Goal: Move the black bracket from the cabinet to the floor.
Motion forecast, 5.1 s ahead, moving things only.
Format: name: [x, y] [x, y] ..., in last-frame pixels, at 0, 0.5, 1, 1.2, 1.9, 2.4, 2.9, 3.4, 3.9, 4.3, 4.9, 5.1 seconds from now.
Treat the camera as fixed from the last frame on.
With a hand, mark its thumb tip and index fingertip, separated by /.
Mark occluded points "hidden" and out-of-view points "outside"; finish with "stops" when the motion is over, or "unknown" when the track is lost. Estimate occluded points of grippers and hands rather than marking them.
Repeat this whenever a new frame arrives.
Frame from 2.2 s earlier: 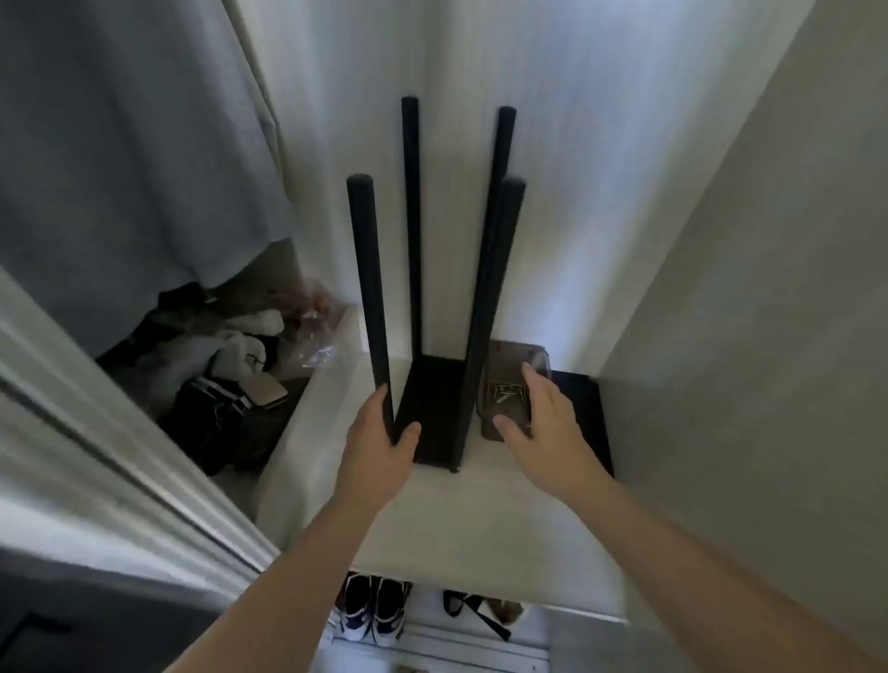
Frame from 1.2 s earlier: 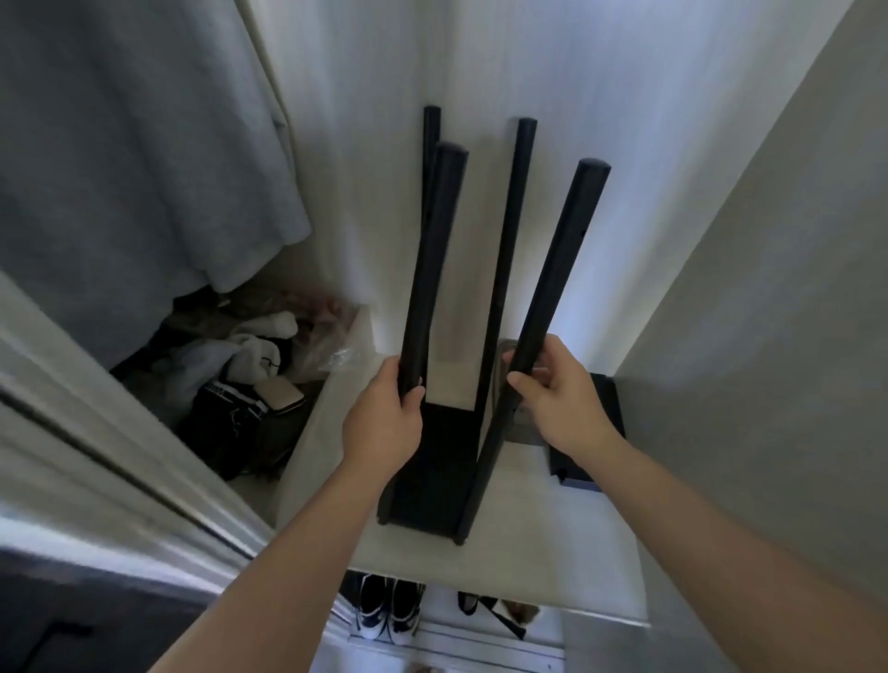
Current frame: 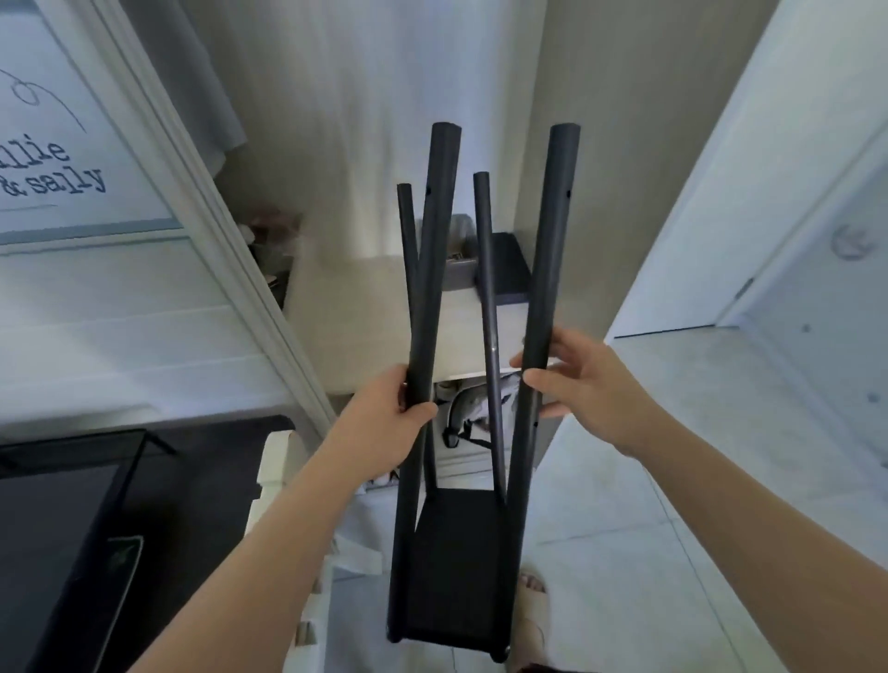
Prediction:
black four-legged bracket: [465, 493] [609, 639] outside outside outside outside outside outside [875, 603] [820, 576] [835, 581] [681, 601]
left hand: [433, 400]/[429, 387] [592, 508]/[583, 507] [864, 629]/[846, 602] outside outside outside outside outside [819, 533]/[827, 529] [766, 537]/[770, 534] [785, 556]/[781, 542] [816, 574]/[801, 544]
right hand: [527, 376]/[518, 347] [718, 557]/[722, 521] outside outside outside outside outside outside outside outside outside outside

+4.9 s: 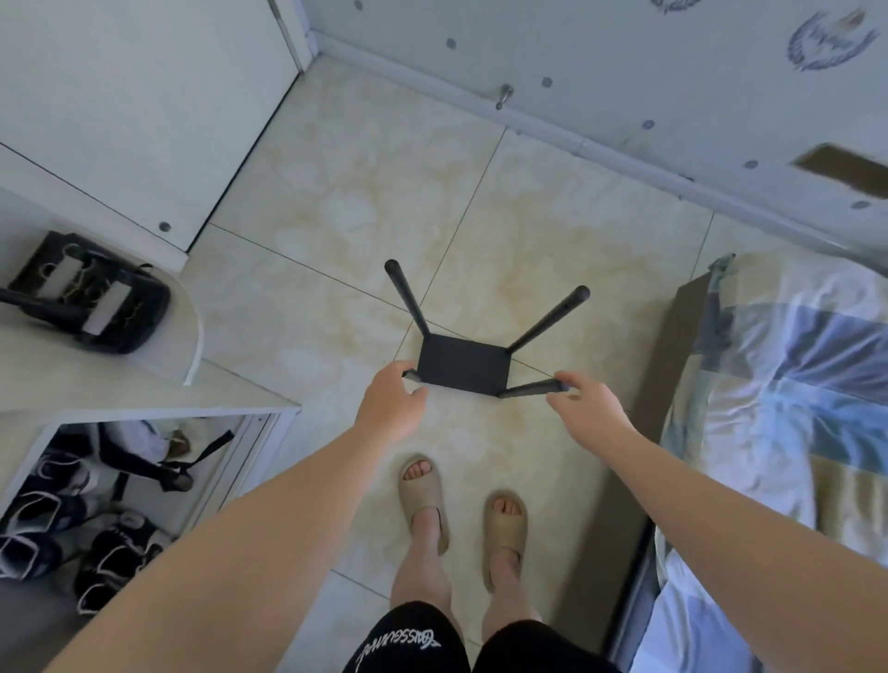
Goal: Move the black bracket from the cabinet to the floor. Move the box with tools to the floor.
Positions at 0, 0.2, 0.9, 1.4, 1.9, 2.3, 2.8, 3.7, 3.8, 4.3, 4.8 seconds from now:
translucent plastic tool box: outside outside outside outside outside outside outside outside outside outside [188, 646]
left hand: [419, 386]/[414, 363] [425, 420]/[407, 383] outside outside outside outside outside outside outside outside outside
right hand: [554, 392]/[556, 372] [540, 413]/[541, 373] outside/[115, 592] outside outside outside outside outside outside outside [247, 614]/[237, 625]

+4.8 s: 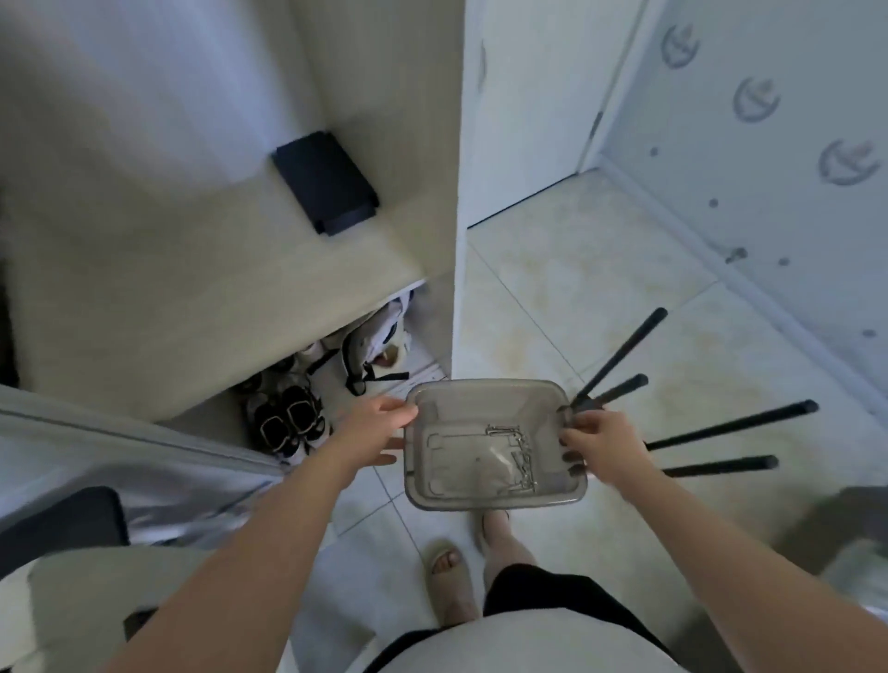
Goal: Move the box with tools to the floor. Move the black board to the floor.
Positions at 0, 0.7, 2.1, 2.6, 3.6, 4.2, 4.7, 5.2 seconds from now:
translucent plastic tool box: [493, 444] [721, 604] [654, 544] [647, 540] stops
left hand: [416, 406]/[411, 407] [681, 551]/[690, 560] [630, 541]/[618, 516] [725, 604]/[715, 556] [478, 449]/[454, 389] [295, 326]/[252, 303] [278, 265]/[245, 270] [307, 216]/[290, 229]
right hand: [565, 439]/[560, 440] outside [688, 576]/[690, 569] [784, 640]/[802, 618] [550, 453]/[572, 398] [327, 301]/[331, 255] [310, 223]/[321, 197] [344, 206]/[350, 180]

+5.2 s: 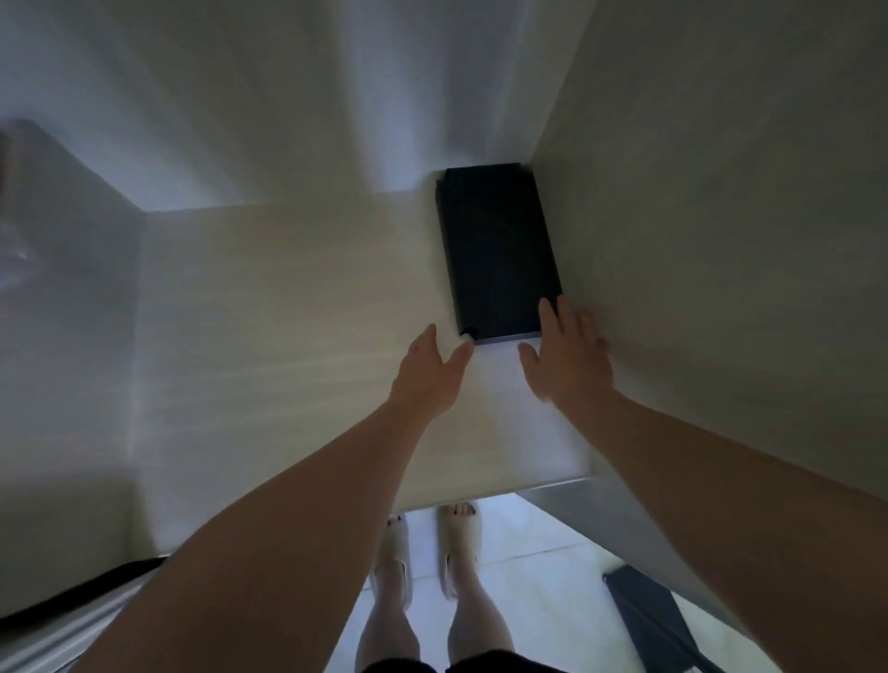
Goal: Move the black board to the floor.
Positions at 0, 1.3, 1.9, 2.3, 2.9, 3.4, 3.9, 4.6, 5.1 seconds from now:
black notched board: [497, 251] [479, 295] [461, 443] [510, 624] outside outside [528, 664] [566, 623] [573, 600]
black notched board: hidden [496, 390] [458, 601] outside outside outside outside outside [570, 641]
left hand: [468, 340]/[427, 325] [448, 332]/[444, 339] [386, 541]/[394, 539] outside outside outside outside outside [565, 663]/[565, 660]
right hand: [524, 340]/[548, 296] [532, 334]/[550, 320] [524, 524]/[520, 493] outside outside outside outside outside/[595, 669] [603, 663]/[601, 650]

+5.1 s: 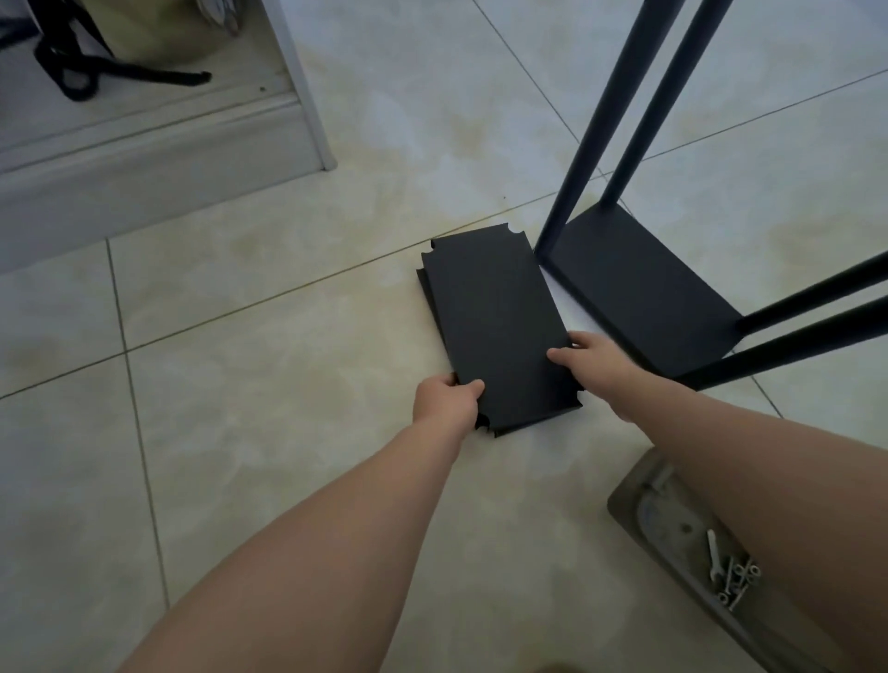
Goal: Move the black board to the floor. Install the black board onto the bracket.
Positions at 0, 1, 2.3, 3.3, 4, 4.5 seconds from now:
black four-legged bracket: [666, 271] [666, 271] outside [203, 419] [175, 355] [177, 363]
left hand: [477, 380]/[477, 378] outside unknown

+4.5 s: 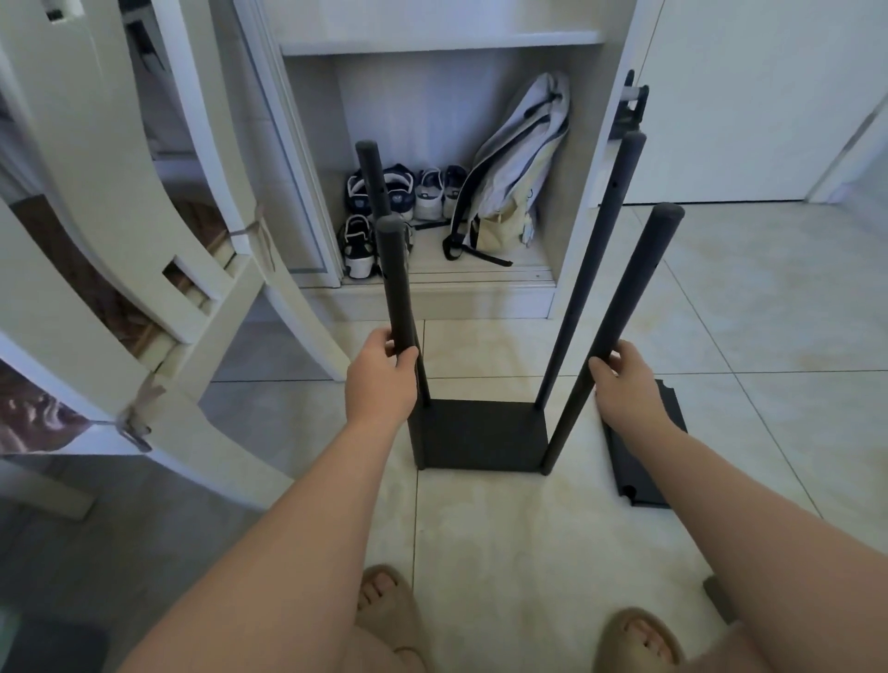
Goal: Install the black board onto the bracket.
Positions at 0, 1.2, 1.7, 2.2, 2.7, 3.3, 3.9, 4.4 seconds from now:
black notched board: [638, 458] [633, 442] [672, 450] [753, 443] outside [754, 62] outside outside
left hand: [411, 344]/[397, 327] [641, 460]/[604, 443] [670, 464]/[663, 455] [742, 437]/[732, 424] [864, 341]/[870, 295] [557, 58]/outside [476, 141]/[483, 164] [495, 77]/[506, 114]
right hand: [596, 357]/[601, 339] [687, 446]/[697, 433] [721, 464]/[721, 473] [822, 468]/[815, 469] outside outside outside [657, 17]/[644, 28]

